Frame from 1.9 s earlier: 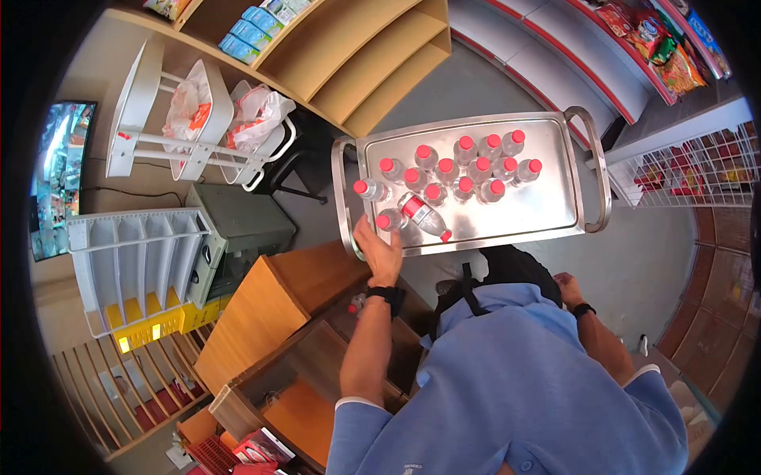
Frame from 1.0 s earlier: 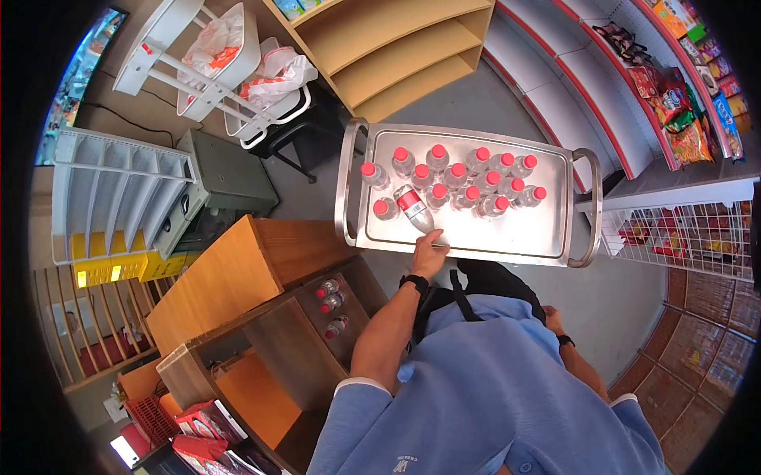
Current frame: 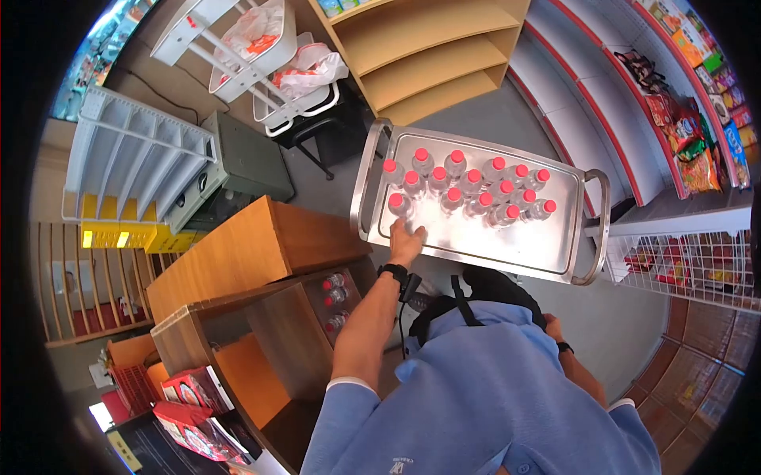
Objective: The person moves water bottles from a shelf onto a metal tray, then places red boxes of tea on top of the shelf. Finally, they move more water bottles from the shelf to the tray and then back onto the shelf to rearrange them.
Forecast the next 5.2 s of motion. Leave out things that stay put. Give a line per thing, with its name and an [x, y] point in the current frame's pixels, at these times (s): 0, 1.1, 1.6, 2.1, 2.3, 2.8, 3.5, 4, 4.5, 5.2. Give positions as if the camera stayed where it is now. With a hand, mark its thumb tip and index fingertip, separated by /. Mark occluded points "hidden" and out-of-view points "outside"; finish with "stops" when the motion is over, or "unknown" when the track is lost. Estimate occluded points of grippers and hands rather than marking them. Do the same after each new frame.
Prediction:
red-capped water bottle: [334, 283] [334, 283] [338, 282] [346, 282] [372, 290] [416, 275] [426, 208] stops
red-capped water bottle: [338, 297] [338, 297] hidden hidden hidden [396, 274] [411, 217] [400, 225] [402, 218] [402, 218]
left hand: [422, 229]/[403, 216] [356, 297]/[340, 300] [332, 277]/[337, 284] [355, 288]/[346, 293] [373, 295]/[366, 303] [404, 285]/[391, 286] [421, 210]/[409, 210] [402, 231]/[396, 219] [395, 311]/[385, 305] [344, 313]/[341, 315]
right hand: [538, 318]/[536, 316] [546, 308]/[548, 306] [556, 329]/[558, 326] [545, 346]/[544, 340] [541, 335]/[539, 331] [527, 304]/[527, 304] [532, 313]/[532, 315] [529, 312]/[528, 312] [535, 314]/[534, 312] [557, 308]/[559, 309]

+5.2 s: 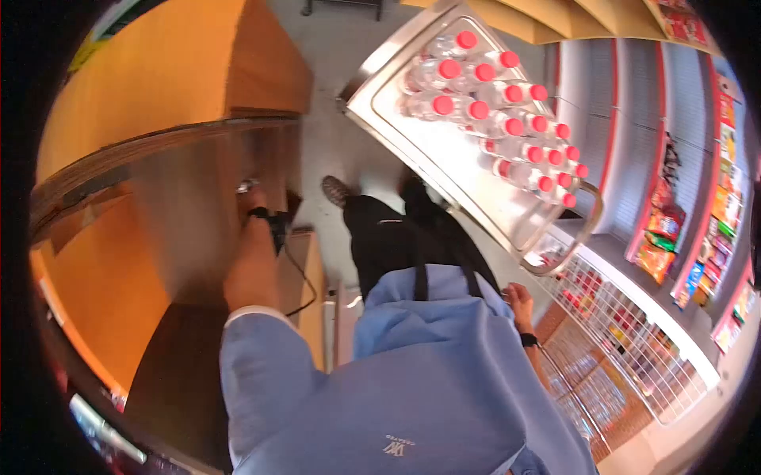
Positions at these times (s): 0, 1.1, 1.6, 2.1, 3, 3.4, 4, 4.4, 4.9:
steel trolley with tray top: [476, 137] [476, 137] [476, 137] [476, 137] [476, 137] [476, 137] [480, 132] [466, 131] [445, 114]
red-capped water bottle: [247, 188] [506, 181] [494, 176] stops
left hand: [255, 183]/[250, 183] [502, 192]/[510, 177] [452, 187]/[453, 159] [329, 259]/[314, 249] [317, 252]/[309, 248] [342, 123]/[311, 104] [371, 105]/[354, 88] [339, 130]/[319, 112] [305, 158]/[279, 141]
right hand: [509, 286]/[507, 286] [486, 257]/[485, 256] [490, 254]/[487, 255] [480, 231]/[478, 232] [471, 197]/[468, 194] [508, 266]/[504, 272] [561, 244]/[555, 247] [559, 234]/[556, 238] [561, 196]/[561, 203]

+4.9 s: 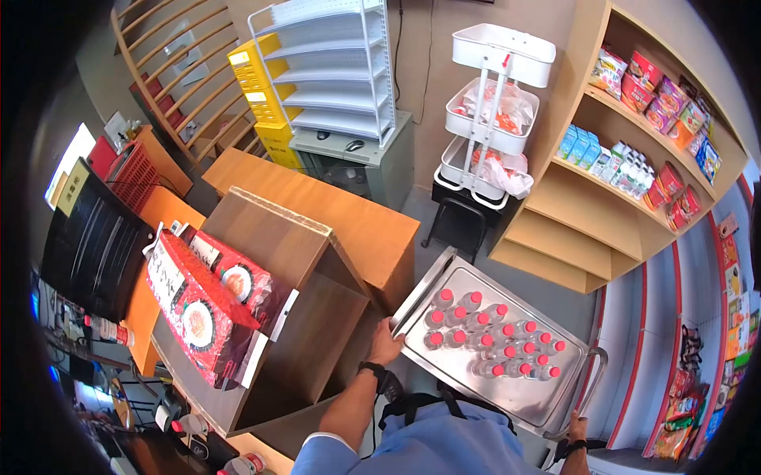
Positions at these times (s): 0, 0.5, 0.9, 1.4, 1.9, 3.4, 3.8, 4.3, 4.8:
steel trolley with tray top: [493, 344] [496, 328] [496, 321] [486, 326] [487, 320] [474, 314] stops
red-capped water bottle: [455, 316] [455, 316] [455, 316] [455, 316] [455, 316] [444, 287] [444, 287] [440, 293] [439, 297]
red-capped water bottle: [433, 341] [433, 341] [433, 341] [433, 341] [433, 341] [433, 341] [411, 306] hidden hidden
red-capped water bottle: [435, 319] [435, 319] [435, 319] [435, 319] [435, 319] [435, 319] [422, 291] [419, 296] [405, 313]
left hand: [402, 334]/[392, 318] [402, 328]/[392, 315] [403, 325]/[388, 310] [377, 449]/[373, 448] [367, 415]/[370, 414] [414, 356]/[401, 341] [436, 317]/[432, 285] [434, 313]/[429, 290] [421, 333]/[413, 320]
right hand: [574, 409]/[575, 416] [578, 390]/[584, 396] [578, 378]/[590, 379] [574, 384]/[588, 385] [562, 389]/[586, 386] [443, 297]/[438, 290] [442, 294]/[439, 287] [441, 301]/[436, 295] [444, 299]/[440, 294]

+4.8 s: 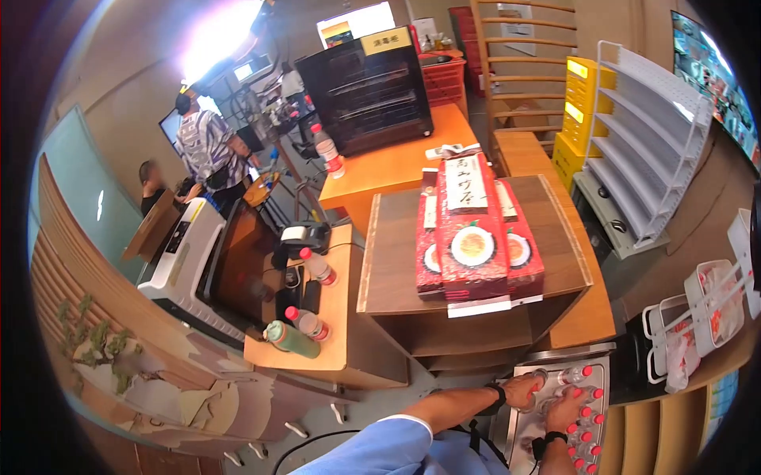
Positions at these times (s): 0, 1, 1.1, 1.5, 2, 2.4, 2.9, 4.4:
red-capped water bottle: [536, 379] hidden hidden hidden [440, 318] [441, 319] [443, 321] [437, 315]
left hand: [527, 402]/[536, 389] [438, 337]/[434, 322] [439, 336]/[434, 318] [429, 336]/[437, 321] [425, 330]/[429, 315] [422, 330]/[428, 313] [437, 326]/[434, 303] [392, 292]/[390, 294]

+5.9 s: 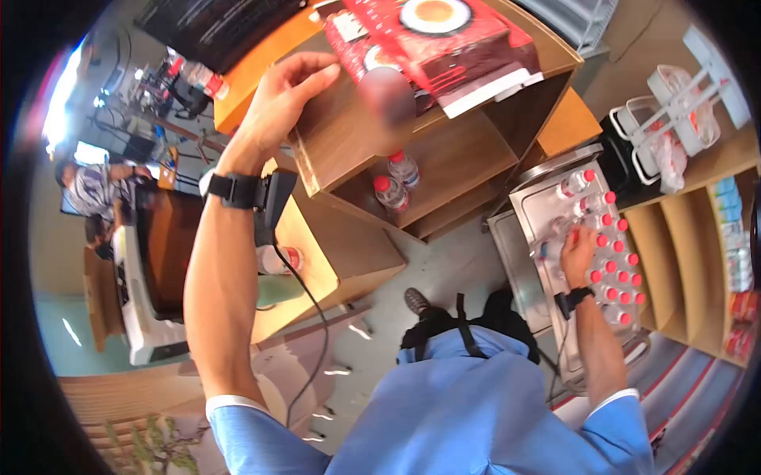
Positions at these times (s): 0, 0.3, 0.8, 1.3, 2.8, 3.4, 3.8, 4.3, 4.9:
red-capped water bottle: [565, 229] [517, 239] hidden hidden [442, 155] stops
red-capped water bottle: [549, 249] [507, 268] [436, 184] [429, 180] [437, 188] stops
left hand: [334, 71]/[337, 67] [344, 77]/[342, 66] [343, 76]/[340, 70] [337, 79]/[332, 75] [338, 76]/[335, 70] [315, 82]/[316, 71] [268, 117]/[277, 106] [574, 264]/[589, 233] [589, 253]/[596, 239]
right hand: [572, 233]/[574, 230] [523, 236]/[525, 231] [446, 149]/[453, 140] [427, 145]/[441, 132] [438, 154]/[448, 147] [535, 261]/[537, 261] [560, 287]/[558, 288] [584, 273]/[608, 277] [594, 278]/[616, 266]

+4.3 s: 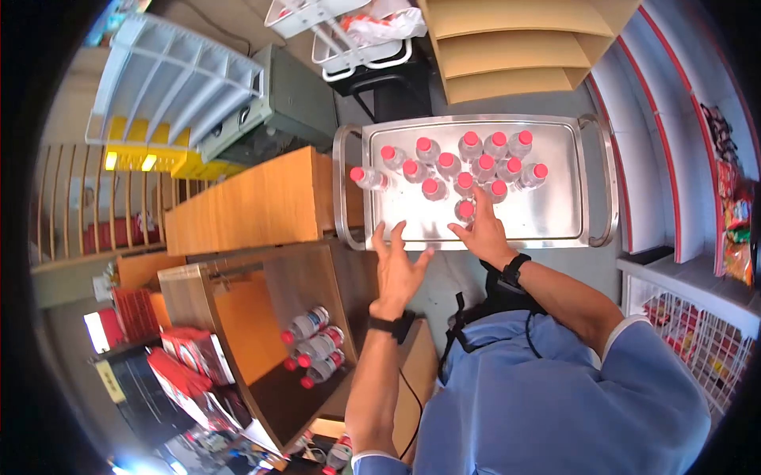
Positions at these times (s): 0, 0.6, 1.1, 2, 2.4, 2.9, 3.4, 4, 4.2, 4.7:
red-capped water bottle: [465, 211] [464, 217] [466, 210] [463, 210] [463, 212] [464, 211] [464, 210] [460, 211] [463, 209] [440, 246]
red-capped water bottle: [415, 171] [411, 186] [374, 278] [295, 304] stops
red-capped water bottle: [434, 190] [432, 199] [401, 287] [318, 314] [322, 315] [321, 313] [315, 311] stops
red-capped water bottle: [465, 185] [465, 189] [465, 184] [464, 185] [463, 185] [463, 185] [465, 183] [464, 184] [468, 185] [432, 224]
left hand: [429, 253]/[402, 223] [439, 203]/[427, 188] [398, 296]/[380, 285] [303, 326]/[292, 315] [316, 326]/[300, 314] [314, 324]/[294, 311] [316, 326]/[298, 310] [305, 327]/[281, 321] [308, 325]/[287, 322] [309, 325]/[291, 323]
right hand: [453, 227]/[475, 187] [464, 215]/[460, 182] [458, 211]/[457, 192] [457, 212]/[457, 193] [457, 212]/[457, 193] [457, 212]/[458, 193] [457, 212]/[458, 193] [447, 222]/[452, 197] [447, 218]/[452, 196] [420, 261]/[421, 244]

